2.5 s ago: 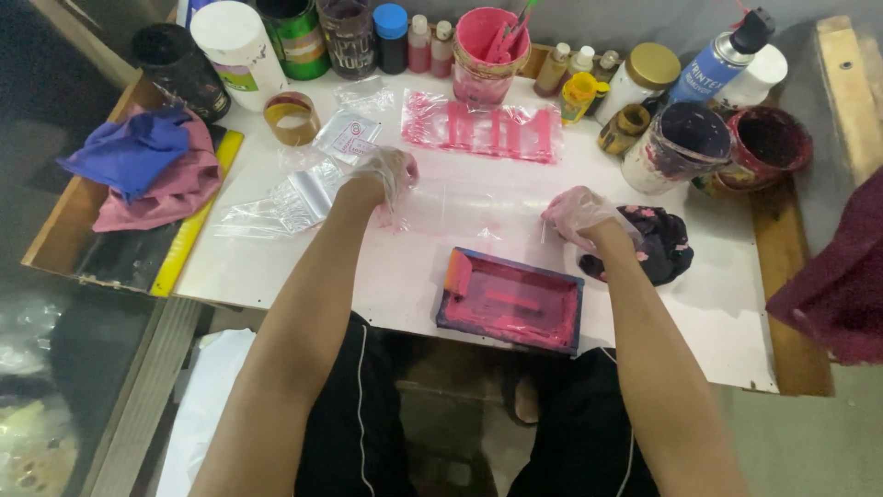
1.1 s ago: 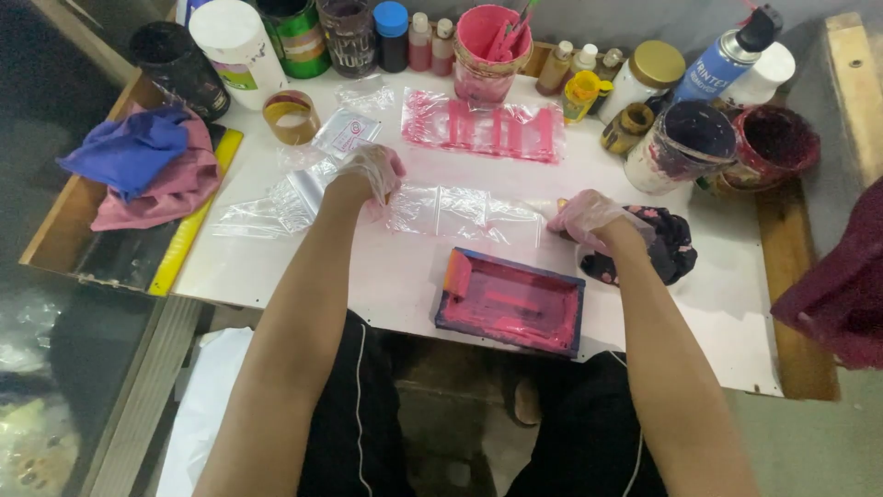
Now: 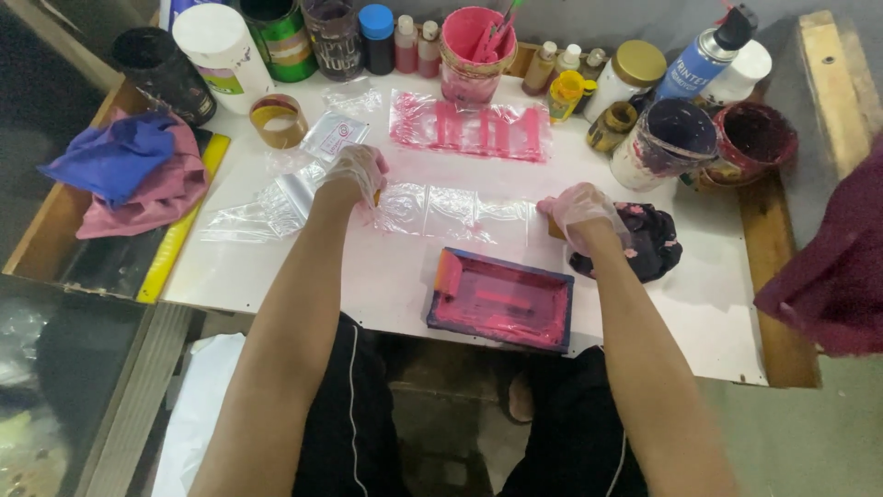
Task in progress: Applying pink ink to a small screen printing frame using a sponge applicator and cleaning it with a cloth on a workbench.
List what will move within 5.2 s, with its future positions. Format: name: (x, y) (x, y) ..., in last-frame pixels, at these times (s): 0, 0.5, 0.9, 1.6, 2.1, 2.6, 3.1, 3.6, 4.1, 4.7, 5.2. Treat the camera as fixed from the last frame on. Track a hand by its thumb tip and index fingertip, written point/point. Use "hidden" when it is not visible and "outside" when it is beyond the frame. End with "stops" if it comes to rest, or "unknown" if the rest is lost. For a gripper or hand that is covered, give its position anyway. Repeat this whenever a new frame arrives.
small blue screen printing frame with pink ink: (501, 300) (501, 300) (501, 300) (501, 300) (501, 300) (501, 300) (501, 300) (501, 300) (501, 300) (501, 301) (521, 243)
small orange squeegee with pink ink: (448, 273) (448, 273) (448, 273) (448, 273) (448, 273) (448, 273) (448, 273) (448, 273) (448, 273) (448, 273) (491, 182)
strip of clear plastic bags with taped ends: (455, 213) (462, 219) (464, 217) (463, 214) (463, 212) (461, 214) (461, 218) (475, 217) stops
left hand: (380, 198)/(382, 184) (366, 216)/(371, 203) (368, 220)/(375, 198) (390, 186)/(388, 182) (386, 182)/(385, 173) (383, 176)/(383, 163) (429, 200)/(432, 186) (429, 184)/(418, 183) (483, 115)/(496, 115) (449, 100)/(471, 116) (381, 88)/(390, 91)
right hand: (548, 211)/(562, 210) (541, 199)/(551, 203) (534, 208)/(533, 207) (532, 209)/(535, 207) (533, 208)/(538, 207) (539, 207)/(542, 207) (539, 172)/(530, 177) (567, 137)/(555, 154) (488, 216)/(483, 217) (514, 267)/(513, 263) (547, 221)/(547, 233)

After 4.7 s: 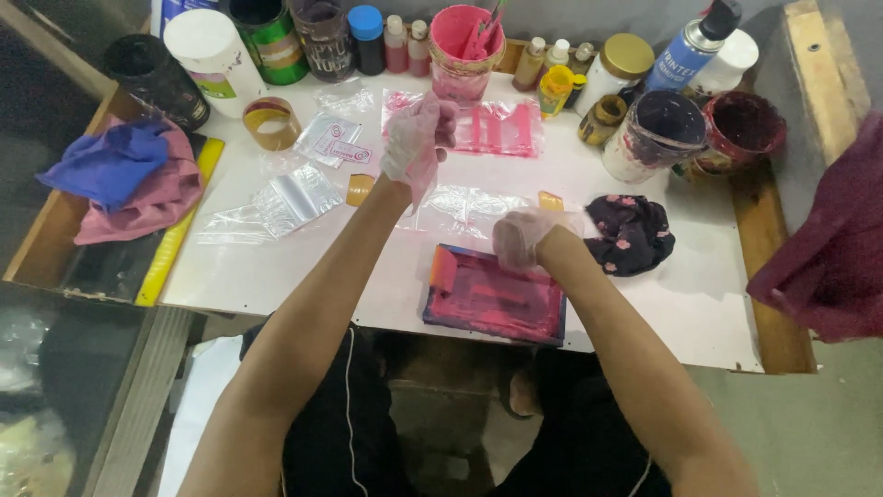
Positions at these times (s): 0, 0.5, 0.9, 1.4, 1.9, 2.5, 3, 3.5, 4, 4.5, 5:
small blue screen printing frame with pink ink: (495, 295) (511, 237) (517, 177) (501, 180) (538, 229) (598, 167) (540, 197) (519, 215) stops
small orange squeegee with pink ink: (443, 269) (478, 178) (532, 116) (518, 120) (565, 172) (652, 99) (565, 150) (540, 173) (539, 177) stops
left hand: (435, 98)/(456, 112) (369, 87)/(378, 91) (461, 150)/(477, 161) (465, 177)/(469, 171) (502, 212)/(504, 190) (557, 149)/(550, 150) (506, 192)/(496, 168) (494, 219)/(474, 187) stops
right hand: (507, 262)/(506, 257) (535, 214)/(536, 226) (536, 190)/(534, 195) (561, 170)/(552, 161) (567, 168)/(564, 161) (663, 102)/(652, 97) (564, 144)/(577, 137) (536, 167)/(541, 162) (533, 175)/(536, 168) stops

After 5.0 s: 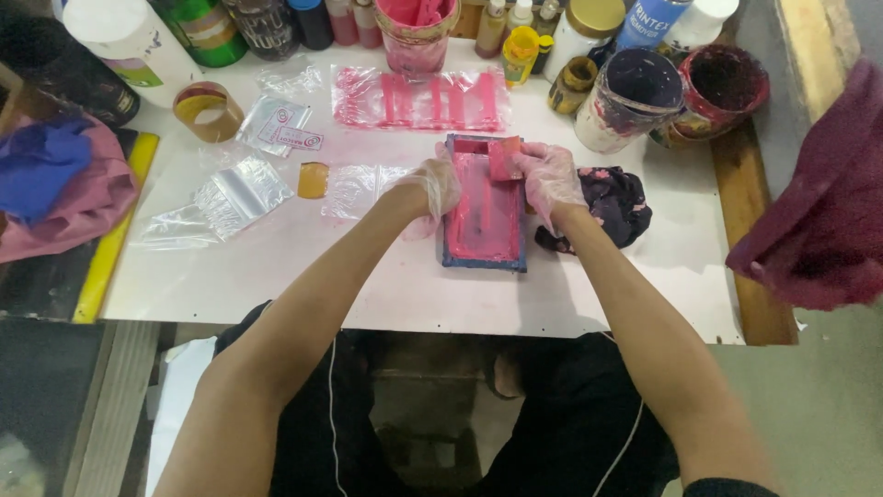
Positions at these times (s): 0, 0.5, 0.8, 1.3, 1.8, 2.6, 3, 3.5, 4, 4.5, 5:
small blue screen printing frame with pink ink: (484, 203) (481, 203) (501, 181) (509, 152) (496, 180) (488, 200) stops
small orange squeegee with pink ink: (505, 159) (504, 159) (524, 131) (535, 98) (520, 139) (512, 158) (507, 160) (508, 161) (508, 160) (506, 161) (500, 162)
left hand: (457, 206)/(435, 173) (454, 205)/(431, 170) (462, 194)/(437, 159) (463, 175)/(435, 139) (468, 193)/(439, 155) (466, 207)/(436, 165) (466, 207)/(435, 162) (467, 206)/(434, 160) (467, 201)/(434, 157) (454, 221)/(447, 139) (458, 239)/(453, 153)
right hand: (501, 155)/(505, 148) (500, 157)/(506, 149) (521, 125)/(531, 115) (546, 98)/(549, 84) (519, 136)/(519, 130) (509, 158)/(507, 153) (506, 159)/(503, 153) (507, 159)/(506, 155) (506, 162)/(504, 157) (505, 156)/(504, 153) (500, 157)/(500, 153)

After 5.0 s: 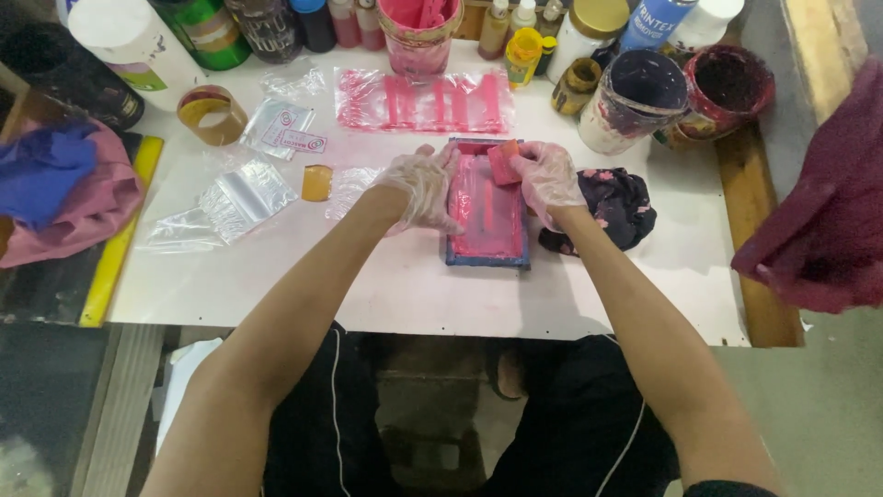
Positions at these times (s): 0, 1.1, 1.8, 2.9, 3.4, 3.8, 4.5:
small orange squeegee with pink ink: (504, 163) (490, 151) (470, 171) (490, 233) (479, 172) (481, 212) (487, 200)
right hand: (503, 159)/(504, 154) (497, 152)/(498, 150) (454, 176)/(461, 173) (490, 242)/(498, 236) (482, 187)/(489, 186) (474, 208)/(488, 205) (477, 211)/(489, 216)

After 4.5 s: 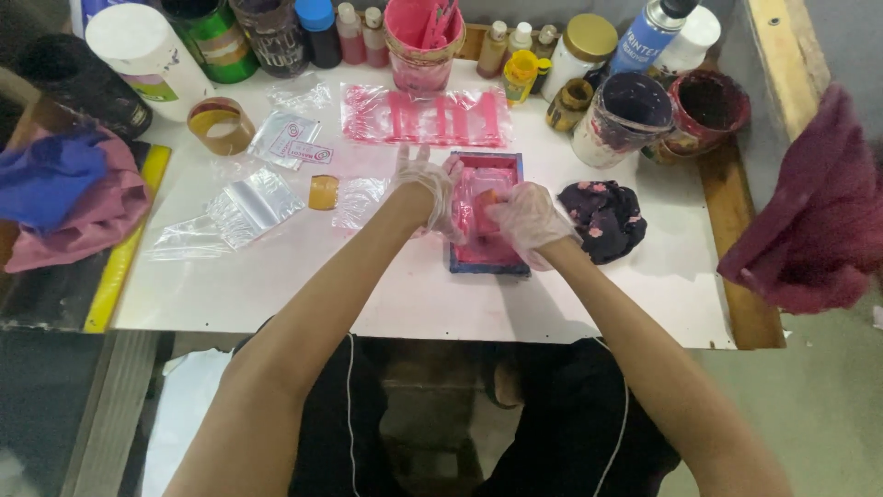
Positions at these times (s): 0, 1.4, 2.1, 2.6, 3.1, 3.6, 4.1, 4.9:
small orange squeegee with pink ink: (487, 207) (479, 209) (486, 207) (478, 177) (480, 218) (488, 250) (478, 162) (482, 228)
left hand: (463, 245)/(462, 166) (448, 230)/(461, 164) (454, 223)/(463, 163) (455, 215)/(465, 163) (454, 230)/(463, 164) (459, 237)/(460, 164) (455, 231)/(463, 165) (460, 236)/(461, 163)
right hand: (477, 218)/(488, 223) (476, 227)/(485, 217) (488, 218)/(496, 204) (473, 202)/(481, 194) (470, 225)/(480, 221) (491, 244)/(503, 245) (468, 213)/(486, 214) (470, 248)/(492, 246)

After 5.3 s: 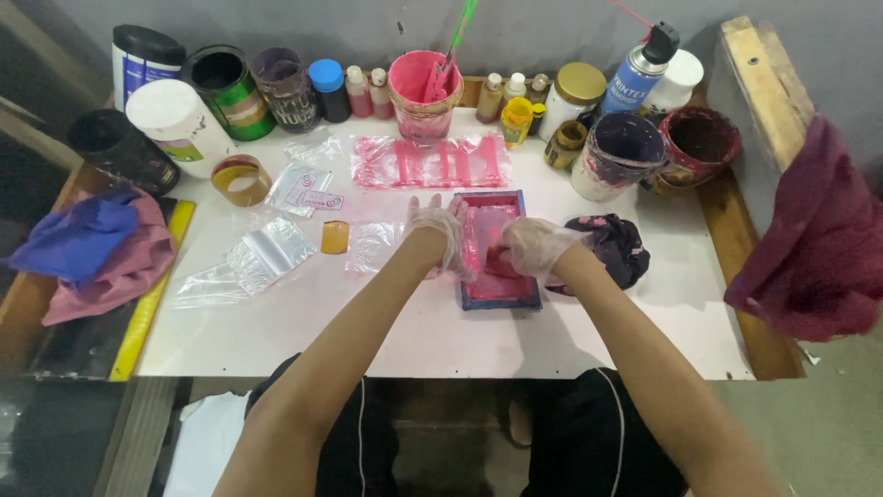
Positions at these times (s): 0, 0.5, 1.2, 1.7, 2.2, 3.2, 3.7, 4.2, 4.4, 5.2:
small blue screen printing frame with pink ink: (497, 250) (496, 251) (496, 251) (495, 253) (496, 251) (496, 250) (497, 244) (501, 238) (509, 238) (536, 188)
small orange squeegee with pink ink: (499, 260) (483, 218) (499, 261) (492, 200) (498, 202) (498, 202) (501, 196) (507, 193) (515, 193) (540, 138)
strip of clear plastic bags with taped ends: (373, 244) (373, 244) (373, 244) (373, 244) (373, 244) (419, 250) (421, 248) (427, 241) (430, 243) (431, 236)
left hand: (470, 276)/(467, 206) (464, 272)/(468, 206) (474, 281)/(467, 206) (474, 274)/(467, 206) (478, 274)/(467, 206) (366, 255)/(357, 229) (363, 221)/(365, 209) (365, 214)/(365, 204) (359, 211)/(359, 199) (354, 218)/(354, 211)
right hand: (495, 261)/(508, 260) (480, 242)/(490, 238) (513, 267)/(492, 247) (499, 196)/(503, 196) (542, 200)/(535, 207) (541, 246)/(538, 244) (537, 237)/(535, 238) (537, 240)/(534, 243) (542, 237)/(538, 240) (572, 212)/(568, 214)

